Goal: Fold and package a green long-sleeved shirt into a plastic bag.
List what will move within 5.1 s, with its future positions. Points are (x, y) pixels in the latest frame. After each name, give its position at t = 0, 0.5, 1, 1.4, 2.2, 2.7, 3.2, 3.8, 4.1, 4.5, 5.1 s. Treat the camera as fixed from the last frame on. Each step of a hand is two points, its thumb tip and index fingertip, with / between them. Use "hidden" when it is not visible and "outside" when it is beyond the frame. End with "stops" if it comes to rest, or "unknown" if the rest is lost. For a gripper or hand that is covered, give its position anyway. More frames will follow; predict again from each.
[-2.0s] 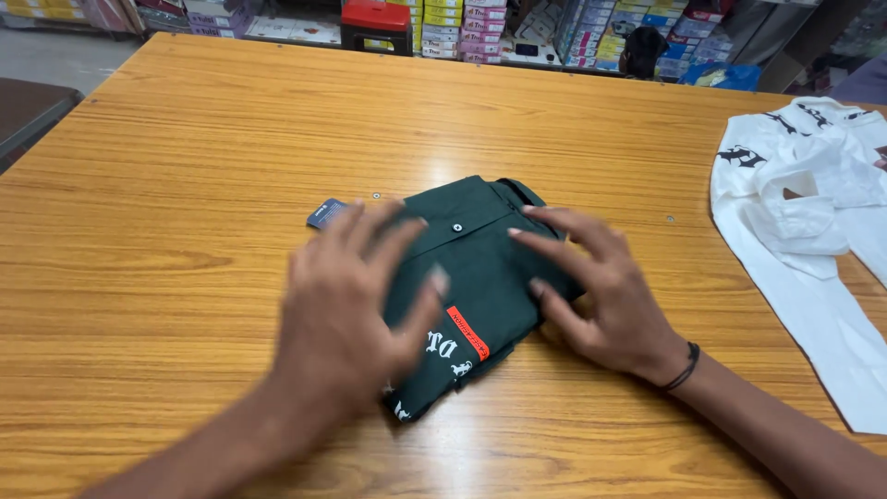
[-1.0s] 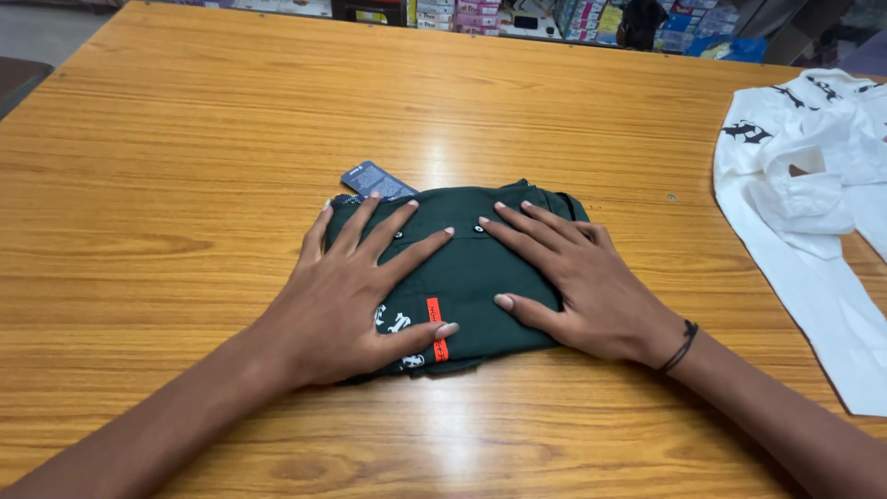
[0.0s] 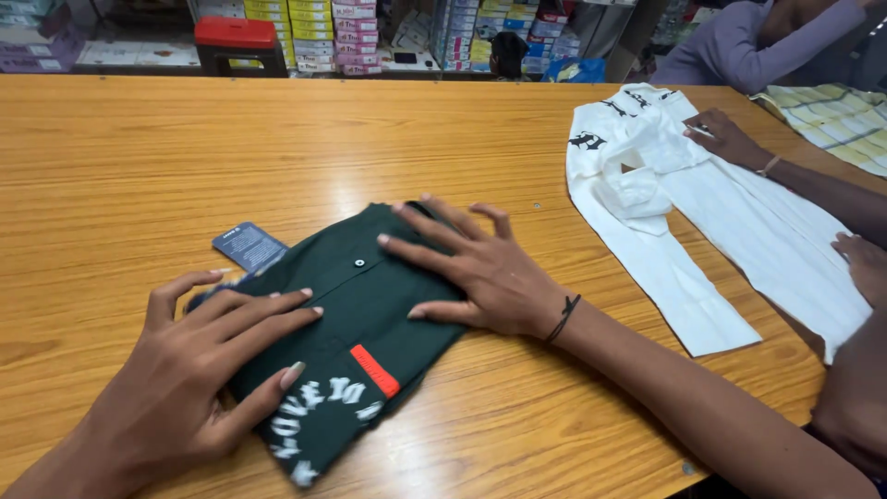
dark green folded shirt: (344, 326) (353, 308) (352, 310) (353, 311) (357, 283) (371, 305) (366, 302) (355, 310) (357, 312) (348, 274) (353, 271)
left hand: (290, 380)/(309, 312) (339, 413)/(358, 312) (319, 388)/(326, 281) (316, 386)/(324, 284) (228, 345)/(308, 303) (293, 366)/(313, 281) (293, 386)/(311, 283) (308, 452)/(332, 327) (292, 421)/(313, 336) (267, 350)/(269, 280) (295, 359)/(294, 347)
right hand: (411, 319)/(382, 245) (412, 333)/(372, 270) (414, 335)/(375, 266) (415, 332)/(379, 265) (424, 315)/(402, 260) (418, 335)/(384, 256) (420, 324)/(389, 250) (439, 295)/(418, 289) (440, 356)/(410, 302) (426, 336)/(407, 306) (447, 280)/(425, 283)

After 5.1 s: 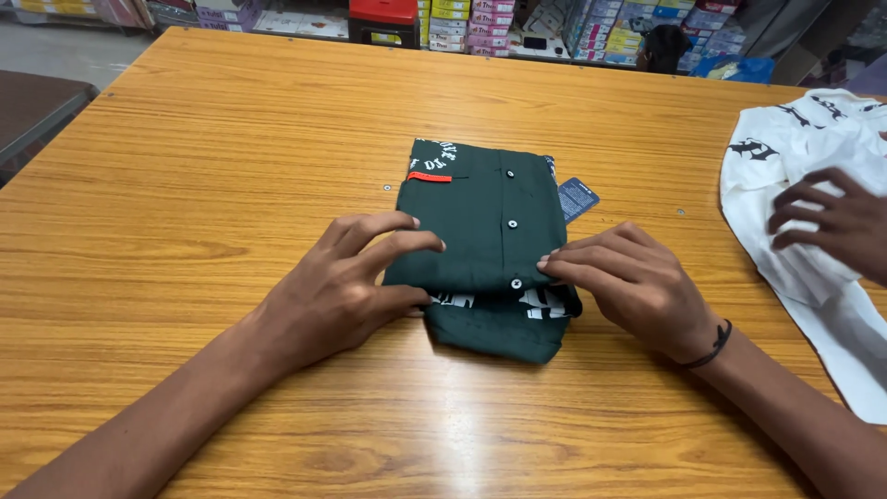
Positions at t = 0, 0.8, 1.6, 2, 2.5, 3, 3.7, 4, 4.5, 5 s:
dark green folded shirt: (482, 244) (483, 246) (471, 253) (459, 261) (404, 199) stops
left hand: (418, 314)/(419, 303) (406, 305)/(405, 271) (344, 239)/(363, 233) (412, 345)/(426, 285) (410, 294)/(421, 235) (403, 288)/(416, 245) (399, 285)/(427, 253) (401, 282)/(413, 255) (398, 284)/(425, 259) (398, 285)/(425, 260)
right hand: (570, 270)/(549, 268) (563, 314)/(568, 304) (547, 387)/(515, 348) (579, 242)/(562, 220) (522, 346)/(508, 286) (519, 410)/(473, 371) (504, 389)/(464, 342) (515, 336)/(486, 280) (511, 337)/(481, 282) (506, 326)/(485, 273)

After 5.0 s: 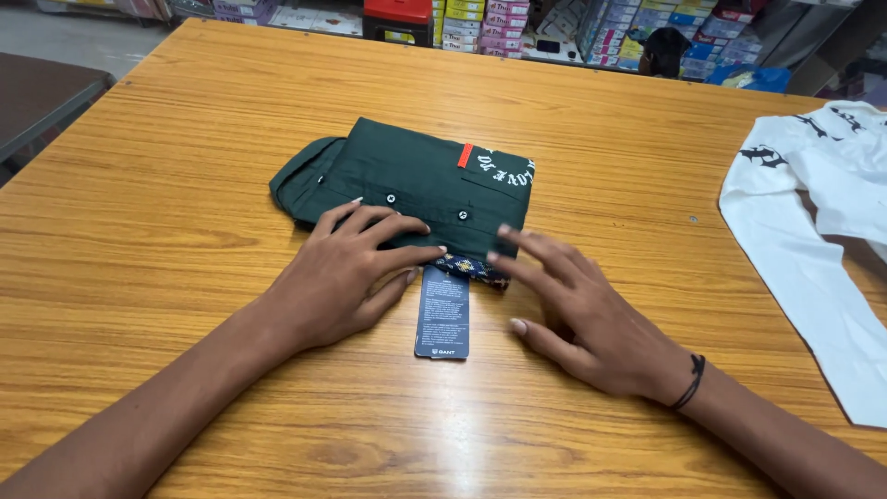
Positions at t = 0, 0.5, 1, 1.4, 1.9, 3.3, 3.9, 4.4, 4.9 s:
dark green folded shirt: (413, 191) (459, 218) (452, 208) (461, 211) (451, 217) (453, 222) (453, 222) (447, 212) (443, 202)
clear plastic bag: hidden hidden hidden hidden hidden hidden (399, 255) (204, 110) (268, 128)
left hand: (408, 277)/(435, 253) (411, 258)/(413, 222) (423, 319)/(446, 256) (411, 312)/(442, 250) (409, 329)/(434, 260) (408, 311)/(422, 244) (211, 155)/(256, 142) (121, 162)/(133, 137) (237, 195)/(224, 176)
right hand: (515, 322)/(496, 268) (491, 409)/(469, 323) (528, 320)/(503, 257) (527, 323)/(497, 265) outside/(485, 442) outside/(784, 488) (570, 189)/(555, 169) (516, 267)/(507, 210) (499, 291)/(493, 250)

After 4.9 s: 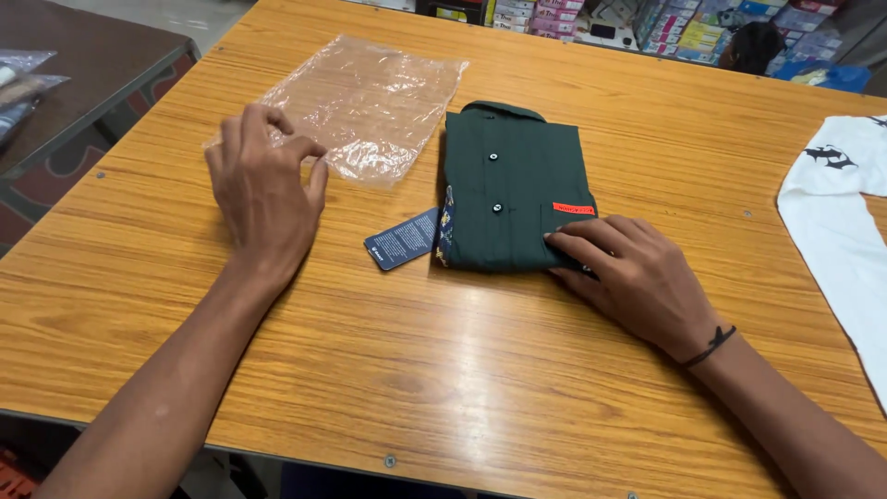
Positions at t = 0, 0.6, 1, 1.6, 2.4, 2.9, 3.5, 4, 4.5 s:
dark green folded shirt: (513, 190) (563, 267) (550, 270) (549, 255) (557, 246) (544, 253) (555, 309) (568, 358) (554, 323)
clear plastic bag: (358, 111) (372, 148) (347, 136) (351, 132) (332, 149) (291, 149) stops
left hand: (323, 169)/(314, 151) (394, 201)/(391, 184) (378, 183)/(380, 178) (422, 232)/(427, 202) (393, 206)/(393, 193) (387, 210)/(371, 205) (462, 278)/(451, 204) (466, 308)/(464, 210) (464, 301)/(447, 158)
right hand: (555, 275)/(554, 238) (524, 350)/(516, 295) (532, 344)/(518, 241) (501, 324)/(521, 221) (522, 316)/(510, 246) (565, 277)/(560, 229) (564, 267)/(573, 208) (573, 342)/(549, 287) (552, 300)/(541, 232)

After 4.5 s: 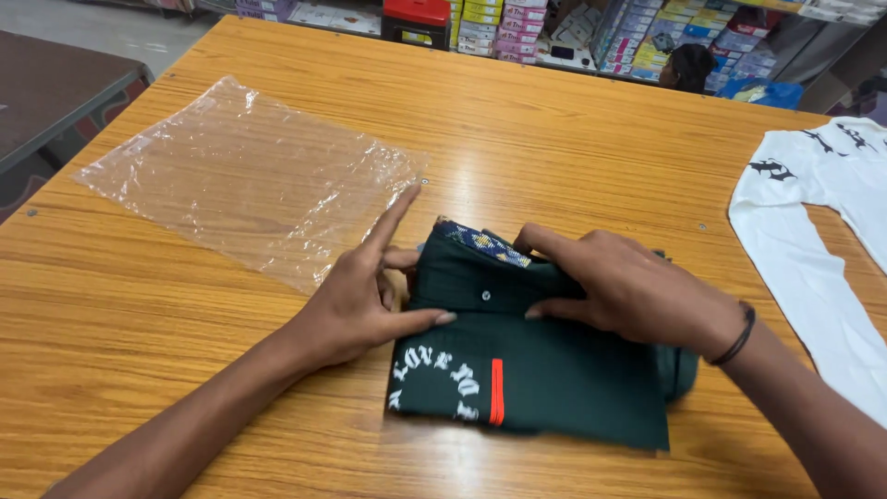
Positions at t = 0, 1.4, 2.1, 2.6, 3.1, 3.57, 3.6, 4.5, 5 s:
dark green folded shirt: (534, 347) (548, 349) (547, 332) (573, 280) (629, 253) (709, 304) (710, 304) (708, 269) (620, 261)
clear plastic bag: (256, 180) (337, 189) (365, 162) (396, 209) (356, 181) (392, 181) (399, 180) (370, 172) (361, 166)
left hand: (444, 329)/(422, 189) (416, 249)/(385, 212) (382, 213)/(383, 219) (439, 262)/(455, 238) (429, 234)/(445, 192) (442, 251)/(467, 203) (445, 254)/(471, 205) (430, 230)/(451, 180) (428, 230)/(449, 178)
right hand: (531, 324)/(517, 257) (520, 430)/(535, 313) (545, 391)/(536, 295) (576, 327)/(582, 255) (651, 289)/(655, 281) (727, 306)/(734, 270) (729, 304)/(735, 266) (713, 312)/(730, 261) (643, 315)/(671, 261)

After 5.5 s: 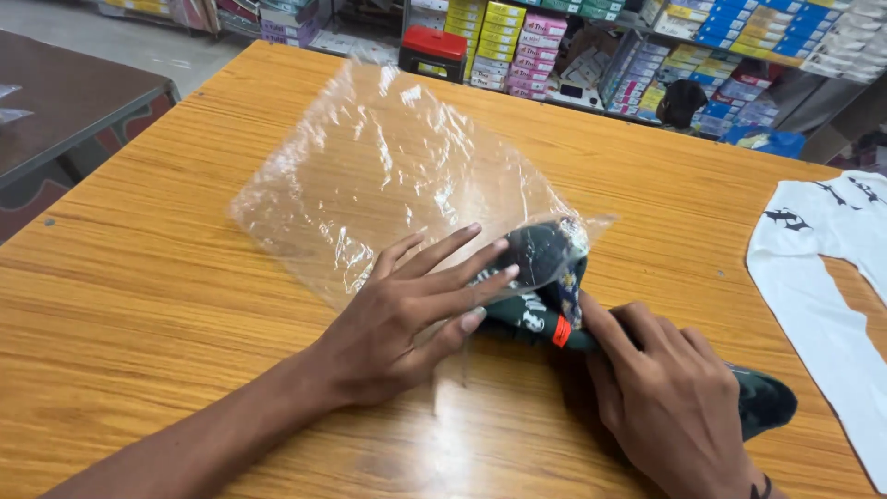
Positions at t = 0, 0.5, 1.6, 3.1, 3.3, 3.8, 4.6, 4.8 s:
dark green folded shirt: (582, 326) (577, 367) (575, 368) (584, 360) (560, 339) (552, 348) (513, 341) (501, 339)
clear plastic bag: (402, 201) (416, 225) (462, 232) (428, 231) (465, 254) (474, 271) (480, 277) (470, 285)
left hand: (474, 321)/(507, 276) (488, 331)/(535, 290) (452, 319)/(479, 239) (469, 340)/(526, 290) (497, 358)/(558, 335) (473, 331)/(538, 293) (489, 398)/(553, 349) (417, 291)/(439, 197)
right hand: (593, 360)/(582, 296) (586, 373)/(578, 321) (571, 366)/(572, 308) (591, 352)/(574, 313) (585, 380)/(571, 324) (589, 398)/(574, 291) (542, 386)/(545, 287) (527, 415)/(533, 287)

